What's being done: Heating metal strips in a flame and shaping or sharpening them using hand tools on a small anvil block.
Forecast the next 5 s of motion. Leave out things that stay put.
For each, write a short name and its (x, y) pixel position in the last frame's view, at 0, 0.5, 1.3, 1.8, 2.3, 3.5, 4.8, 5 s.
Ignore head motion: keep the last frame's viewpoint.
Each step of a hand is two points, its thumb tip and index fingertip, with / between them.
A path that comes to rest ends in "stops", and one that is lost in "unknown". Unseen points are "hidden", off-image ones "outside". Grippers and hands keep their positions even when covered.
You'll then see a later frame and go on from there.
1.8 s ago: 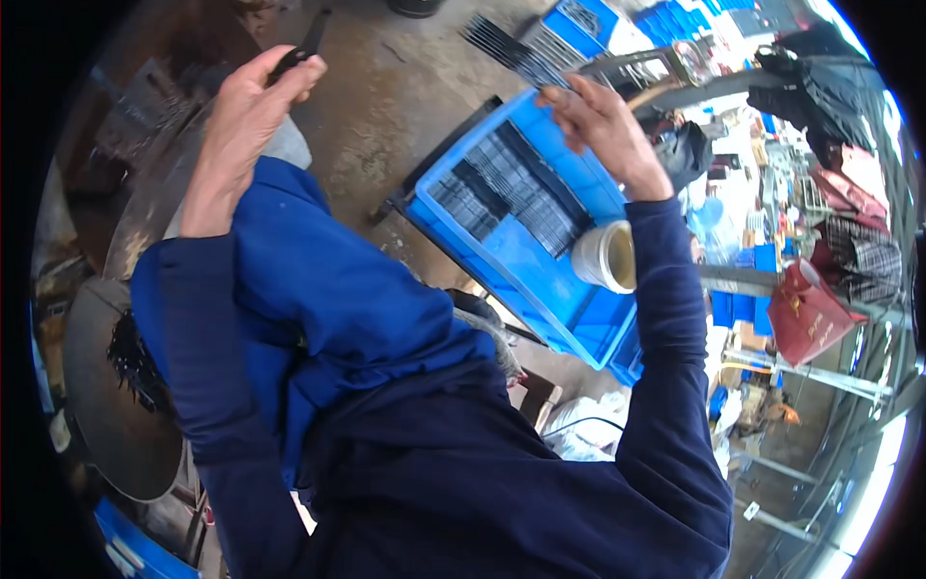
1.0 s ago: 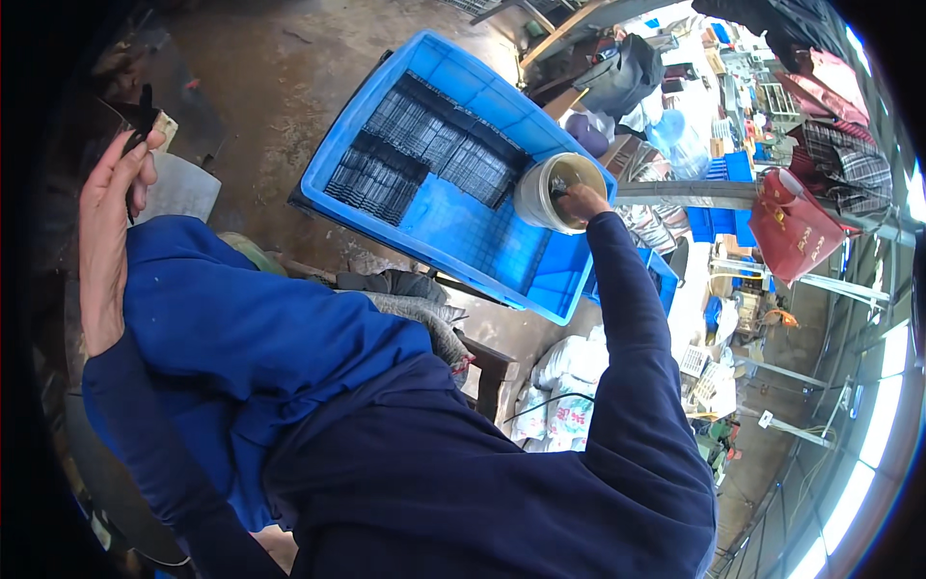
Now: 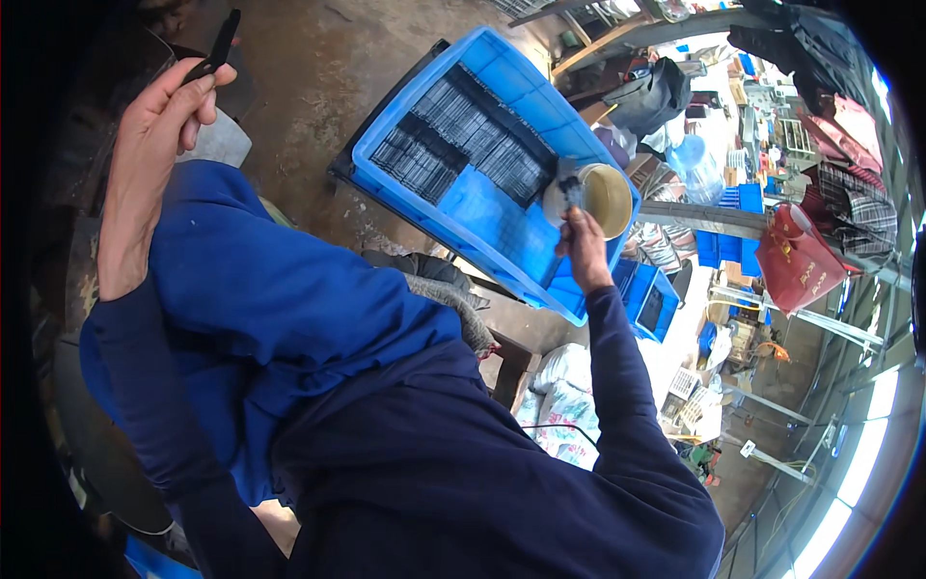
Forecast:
bunch of dark scissor blades: (570, 194) (480, 181) (465, 177) (465, 177) (465, 177) hidden hidden hidden
right hand: (575, 209)/(562, 218) (480, 194)/(470, 205) (479, 189)/(477, 202) (466, 189)/(463, 196) (496, 194)/(493, 197) unknown

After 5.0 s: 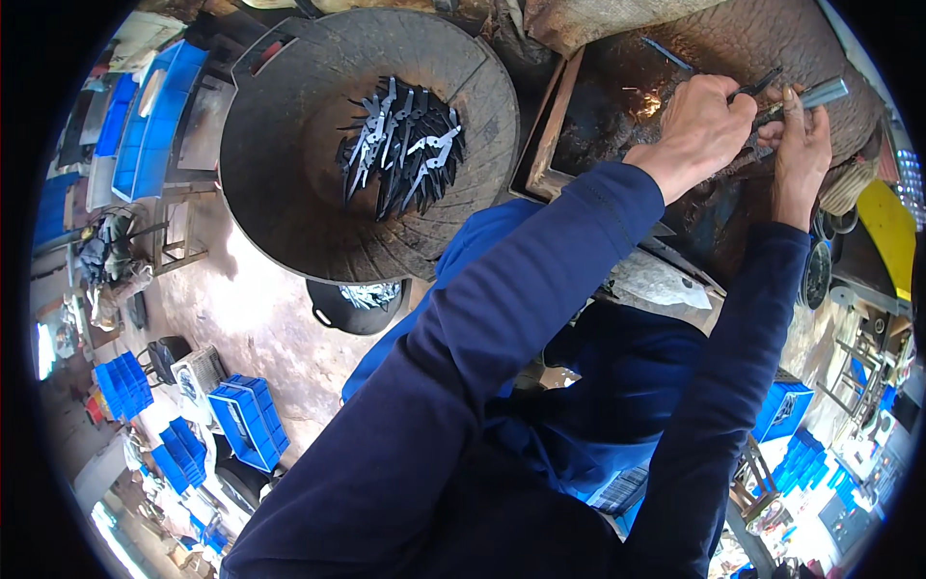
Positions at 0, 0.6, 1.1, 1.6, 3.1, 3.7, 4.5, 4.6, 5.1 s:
metal grinding jig with lever handle: (755, 127) (768, 128) (730, 209) (683, 254) (683, 256) (683, 256) (680, 255) (683, 255) (736, 188)
dark scissor blade: (750, 90) (767, 102) (753, 110) (690, 140) (681, 145) (686, 159) (670, 138) (671, 140) (672, 97)
dark scissor blade: (671, 56) (672, 57) hidden hidden (749, 235) (749, 253) (662, 309) (668, 312) (805, 201)
left hand: (737, 101)/(734, 115) (757, 117)/(751, 125) (752, 132)/(735, 123) (679, 141)/(664, 132) (660, 141)/(671, 139) (661, 138)/(669, 132) (646, 103)/(626, 94) (649, 100)/(628, 91) (719, 109)/(709, 98)
right hand: (787, 88)/(789, 87) (784, 87)/(786, 88) (745, 213)/(747, 200) (705, 293)/(705, 268) (774, 233)/(757, 218) (759, 242)/(755, 222) (664, 317)/(663, 287) (665, 315)/(667, 286) (779, 170)/(779, 161)

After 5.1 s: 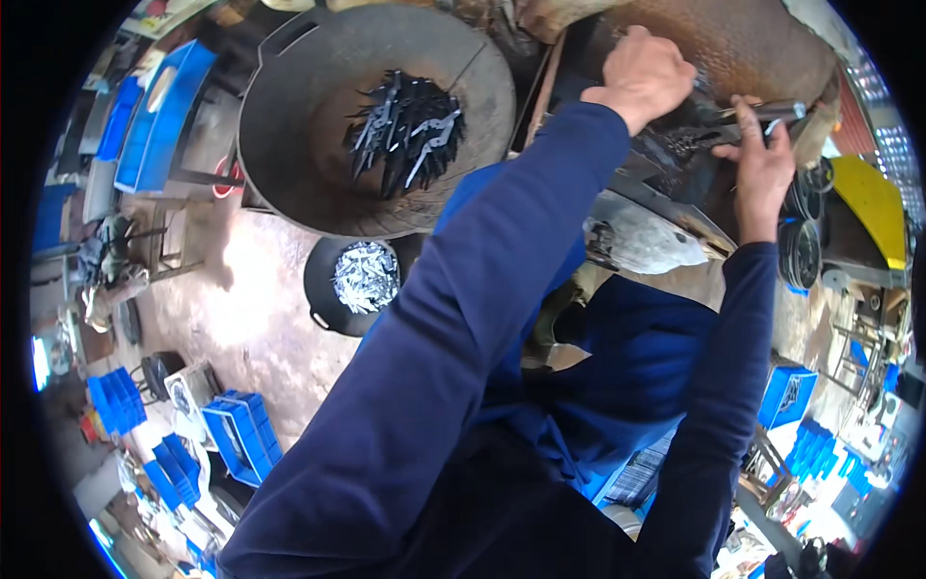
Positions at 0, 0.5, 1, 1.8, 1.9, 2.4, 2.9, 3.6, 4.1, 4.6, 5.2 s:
metal grinding jig with lever handle: (709, 130) (713, 94) (700, 87) (698, 90) (698, 91) (700, 89) (700, 89) (698, 85) (698, 87) (703, 97) (706, 116)
dark scissor blade: (645, 71) (640, 37) (644, 37) hidden hidden hidden hidden hidden (644, 36) hidden hidden
dark scissor blade: (771, 130) (769, 67) hidden hidden hidden hidden hidden hidden hidden hidden hidden
dark scissor blade: hidden hidden hidden hidden hidden (351, 140) (351, 183) (378, 150) (505, 70) (612, 58) (714, 67)
dark scissor blade: hidden hidden hidden hidden hidden (349, 143) (348, 186) (374, 148) (500, 70) (608, 58) (710, 65)
left hand: (684, 66)/(675, 62) (689, 89)/(681, 89) (485, 13)/(473, 21) (365, 175)/(346, 168) (366, 175)/(348, 167) (345, 156)/(337, 154) (341, 190)/(340, 188) (358, 164)/(374, 150) (493, 76)/(498, 97) (726, 37)/(726, 63) (716, 75)/(711, 92)
right hand: (742, 106)/(743, 104) (742, 49)/(738, 55) (741, 46)/(739, 48) (741, 47)/(744, 49) (741, 46)/(743, 47) (742, 44)/(747, 48) (743, 45)/(748, 46) (741, 44)/(745, 44) (739, 44)/(736, 45) stops

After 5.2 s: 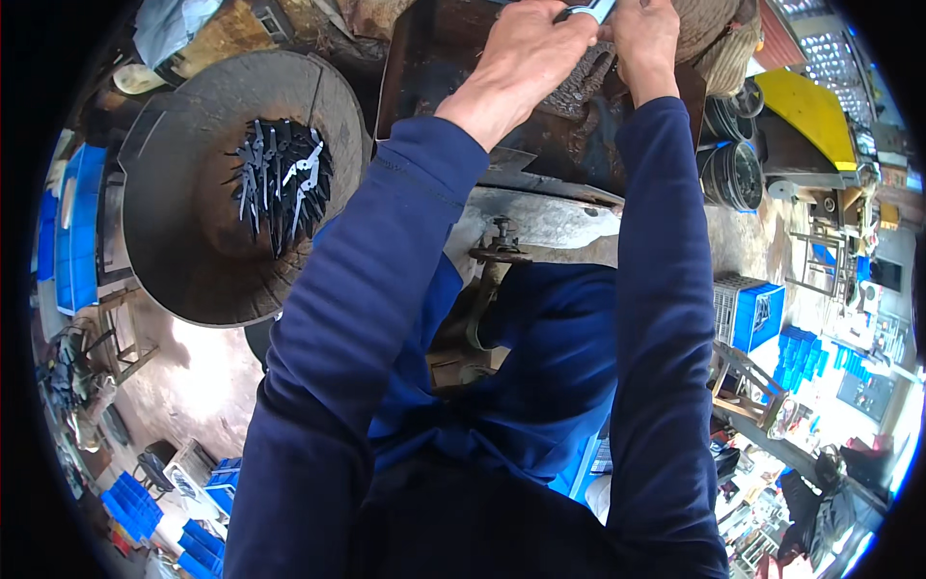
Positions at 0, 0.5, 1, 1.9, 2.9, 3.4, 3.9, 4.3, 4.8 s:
metal grinding jig with lever handle: (590, 69) (595, 72) (594, 73) (590, 69) (585, 68) (584, 62) (598, 60) (569, 151) (562, 180)
dark scissor blade: hidden hidden hidden hidden hidden hidden (651, 50) (593, 220) (591, 194)
dark scissor blade: (582, 10) (589, 6) (583, 9) hidden hidden hidden outside (554, 2) (524, 65)
dark scissor blade: (576, 10) (582, 8) (574, 10) hidden hidden hidden outside (550, 1) (519, 64)
left hand: (586, 20)/(584, 42) (589, 20)/(586, 37) (585, 17)/(581, 35) (585, 9)/(582, 28) (584, 14)/(588, 34) (581, 8)/(581, 26) outside/(551, 10) (552, 26)/(542, 30) (502, 79)/(496, 64)
right hand: outside outside outside outside outside outside (612, 12)/(613, 11) (566, 213)/(564, 184) (579, 214)/(563, 195)

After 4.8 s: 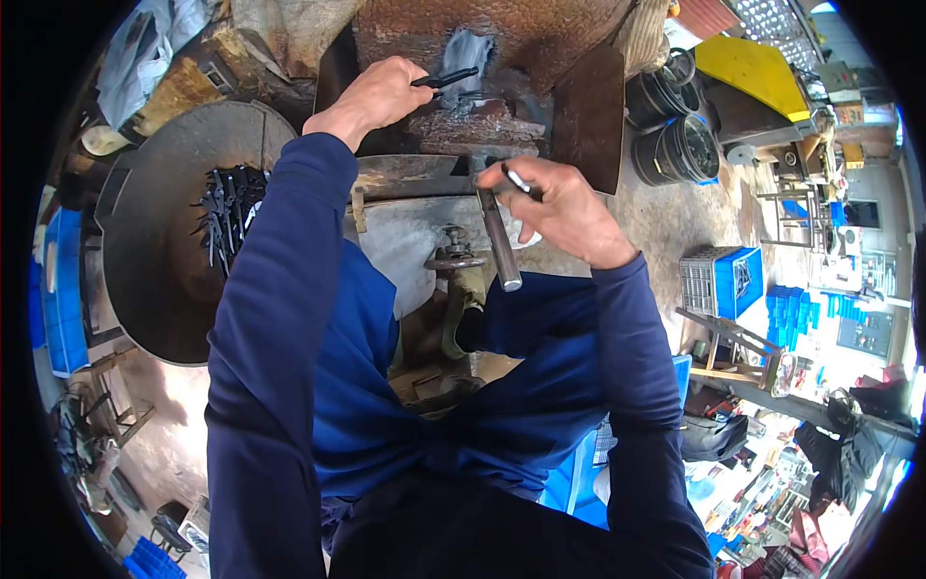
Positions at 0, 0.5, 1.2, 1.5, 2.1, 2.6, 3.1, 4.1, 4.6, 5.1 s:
metal grinding jig with lever handle: (482, 174) (482, 174) (482, 174) (482, 174) (482, 174) (482, 174) (488, 152) (499, 39) (509, 35) (507, 38)
dark scissor blade: (466, 98) (492, 58) (546, 105) (557, 107) (581, 126) (565, 205) (515, 228) outside outside outside
dark scissor blade: (518, 182) (566, 94) (585, 115) (598, 125) (604, 143) (570, 213) (521, 237) outside outside outside
dark scissor blade: (446, 78) (471, 40) (442, 77) (456, 89) (451, 89) (451, 89) (451, 89) (422, 40) (410, 21) (425, 20)
dark scissor blade: (440, 78) (465, 38) (435, 65) (447, 80) (436, 58) (408, 56) (399, 47) (425, 21) (453, 23) (465, 22)
left hand: (426, 95)/(420, 82) (473, 54)/(468, 74) (425, 80)/(422, 98) (433, 92)/(434, 95) (428, 67)/(422, 59) (401, 70)/(395, 71) (396, 58)/(385, 53) (419, 33)/(414, 39) (444, 31)/(439, 40) (461, 35)/(453, 33)
right hand: (509, 203)/(491, 189) (536, 82)/(527, 76) (563, 85)/(553, 82) (590, 88)/(567, 84) (615, 102)/(594, 98) (542, 205)/(526, 191) (511, 231)/(497, 191) outside outside outside

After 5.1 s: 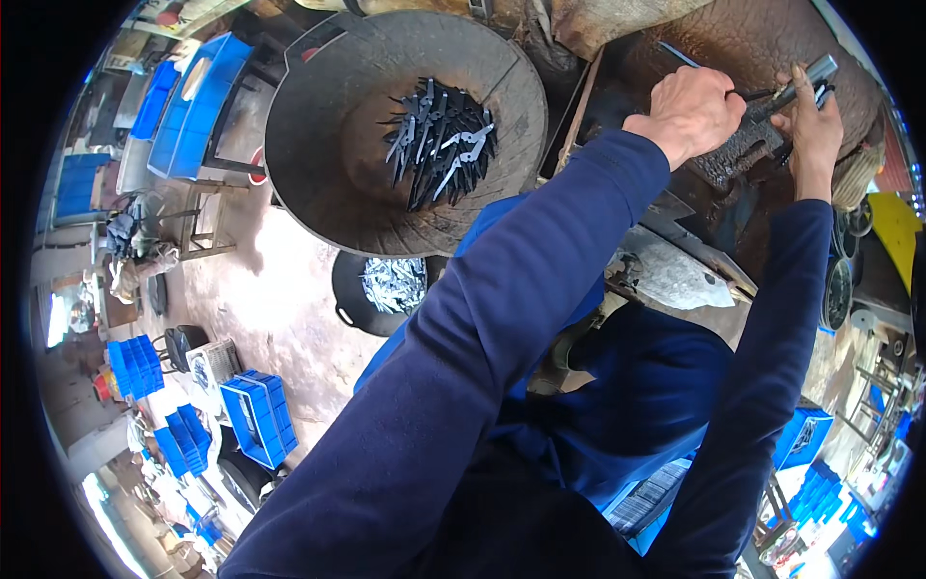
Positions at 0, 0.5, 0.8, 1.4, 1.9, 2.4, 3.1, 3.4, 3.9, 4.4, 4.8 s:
dark scissor blade: (741, 96) (747, 94) (748, 93) (749, 98) (757, 101) stops
left hand: (736, 106)/(725, 97) (739, 106)/(727, 97) (739, 106)/(726, 95) (742, 110)/(727, 95) (746, 112)/(734, 104) (751, 116)/(739, 100) (753, 122)/(739, 110) stops

